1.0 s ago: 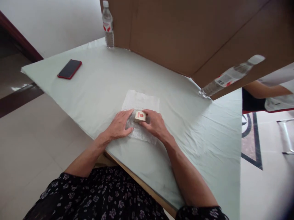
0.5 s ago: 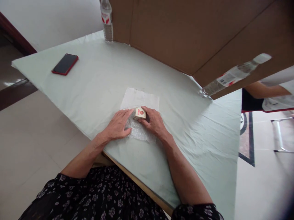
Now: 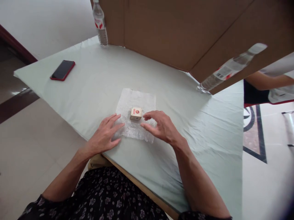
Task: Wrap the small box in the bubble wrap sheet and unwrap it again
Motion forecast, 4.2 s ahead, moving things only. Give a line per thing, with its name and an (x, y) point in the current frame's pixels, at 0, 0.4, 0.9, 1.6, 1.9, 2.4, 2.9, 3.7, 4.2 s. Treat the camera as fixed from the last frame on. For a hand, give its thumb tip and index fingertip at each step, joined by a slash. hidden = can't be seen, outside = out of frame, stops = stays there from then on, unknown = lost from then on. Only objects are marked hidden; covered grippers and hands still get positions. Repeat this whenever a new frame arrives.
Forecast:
bubble wrap sheet: (136, 114) (136, 110) (137, 105) (138, 108) (137, 108) (135, 108) (136, 108) (142, 106) (145, 111)
left hand: (118, 135)/(125, 125) (124, 123)/(127, 123) (135, 111)/(132, 113) (134, 114)/(132, 116) (133, 114)/(131, 115) (119, 109)/(116, 106) (123, 115)/(123, 113) (131, 113)/(132, 113) (134, 117)/(137, 115)
right hand: (141, 125)/(142, 120) (144, 128)/(141, 129) (142, 112)/(145, 115) (150, 115)/(148, 113) (138, 120)/(133, 120) (135, 118)/(131, 116) (133, 118)/(132, 117) (135, 121)/(134, 119) (157, 125)/(158, 120)

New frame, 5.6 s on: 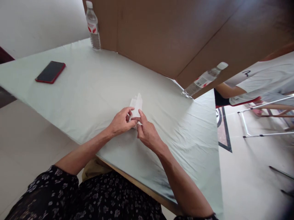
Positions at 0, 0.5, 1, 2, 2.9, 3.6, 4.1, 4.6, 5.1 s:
bubble wrap sheet: (136, 110) (136, 112) (135, 111) (132, 125) (135, 118) (135, 119) (135, 120) (136, 120) (134, 123)
left hand: (134, 121)/(135, 110) (133, 122)/(137, 112) (132, 121)/(137, 117) (128, 125)/(131, 119) (135, 124)/(134, 109) (134, 126)/(134, 108) (134, 127)/(135, 108) (134, 127)/(135, 109) (133, 126)/(137, 118)
right hand: (138, 125)/(136, 109) (139, 110)/(141, 109) (134, 107)/(135, 109) (135, 131)/(131, 121) (135, 122)/(136, 111) (141, 118)/(137, 117) (140, 118)/(138, 116) (145, 116)/(143, 112) (137, 121)/(137, 115)

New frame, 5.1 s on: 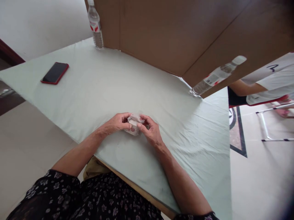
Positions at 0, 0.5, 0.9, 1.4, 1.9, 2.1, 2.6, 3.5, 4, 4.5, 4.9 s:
small cream box with red logo: (133, 126) (133, 127) (134, 127) (130, 124) (134, 123) (133, 123) (135, 123) (134, 120) (134, 120) (132, 121) (129, 120)
left hand: (133, 128)/(137, 119) (133, 127)/(138, 119) (134, 126)/(138, 119) (132, 121)/(135, 118) (131, 123)/(134, 116) (132, 124)/(135, 117) (131, 123)/(134, 115) (129, 123)/(133, 110) stops
right hand: (137, 123)/(138, 116) (142, 114)/(140, 113) (140, 117)/(139, 118) (136, 124)/(133, 124) (136, 128)/(137, 119) (136, 130)/(145, 109) (133, 129)/(138, 113) (133, 130)/(138, 110) (133, 129)/(137, 112) (138, 122)/(135, 121) (135, 119)/(132, 121)

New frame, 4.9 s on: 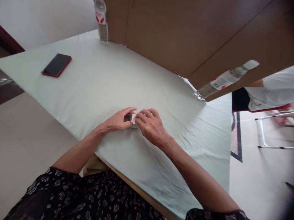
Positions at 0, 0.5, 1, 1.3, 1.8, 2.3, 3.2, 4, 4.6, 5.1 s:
small cream box with red logo: (134, 120) (136, 123) (139, 125) (133, 131) (139, 128) (139, 128) (139, 128) (138, 121) (176, 128) (175, 128)
bubble wrap sheet: (134, 120) (138, 121) (141, 118) (140, 119) (139, 119) (143, 115) (139, 111) (139, 118) stops
left hand: (132, 123)/(137, 109) (139, 122)/(137, 110) (138, 128)/(139, 105) (138, 122)/(140, 113) (137, 115)/(141, 112) (134, 113)/(130, 111) (124, 109)/(123, 100) (130, 129)/(133, 117) (131, 133)/(133, 115) (125, 133)/(128, 112)
right hand: (139, 118)/(135, 121) (144, 111)/(141, 114) (152, 95)/(149, 97) (157, 88)/(153, 90) (141, 116)/(143, 117) (153, 110)/(152, 115) (152, 114)/(156, 105) (139, 128)/(141, 114) (175, 129)/(180, 120) (136, 126)/(141, 113)

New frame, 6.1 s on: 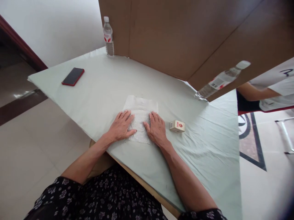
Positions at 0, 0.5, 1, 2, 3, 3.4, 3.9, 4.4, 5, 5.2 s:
small cream box with red logo: (177, 126) (177, 126) (177, 126) (177, 126) (177, 127) (176, 127) (141, 122) stops
left hand: (135, 130)/(134, 116) (136, 131)/(134, 115) (135, 130)/(133, 114) (134, 128)/(132, 114) (131, 127)/(133, 113) (131, 127)/(133, 113) (131, 128)/(133, 113) (131, 129)/(134, 115) (127, 124)/(131, 113) (127, 124)/(132, 113)
right hand: (145, 122)/(148, 114) (148, 123)/(152, 114) (148, 122)/(152, 114) (151, 123)/(152, 114) (181, 133)/(183, 126) (176, 130)/(178, 122) (142, 125)/(144, 117) (141, 125)/(143, 116) stops

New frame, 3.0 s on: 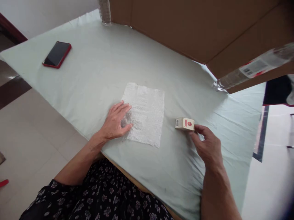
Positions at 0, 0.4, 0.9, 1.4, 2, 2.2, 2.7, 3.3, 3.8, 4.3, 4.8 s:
small cream box with red logo: (185, 124) (184, 124) (141, 118) (142, 116) (141, 116) (140, 116) (141, 116) (142, 116) (143, 115) (142, 117) (141, 118)
bubble wrap sheet: (142, 114) (142, 114) (142, 114) (142, 114) (142, 114) (142, 114) (142, 114) (142, 107) (144, 102) (142, 104) (141, 106)
left hand: (130, 123)/(132, 107) (129, 123)/(132, 106) (129, 124)/(133, 107) (129, 125)/(133, 108) (125, 120)/(130, 106) (125, 120)/(131, 107) (126, 134)/(131, 120) (133, 124)/(135, 126) (138, 115)/(138, 116) (139, 114)/(138, 117) (138, 116)/(137, 119)
right hand: (189, 131)/(192, 123) (183, 128)/(187, 118) (143, 122)/(145, 113) (142, 121)/(145, 110) (141, 122)/(144, 110) (140, 122)/(143, 110) (142, 123)/(145, 108) (149, 122)/(147, 109) (147, 118)/(148, 119) stops

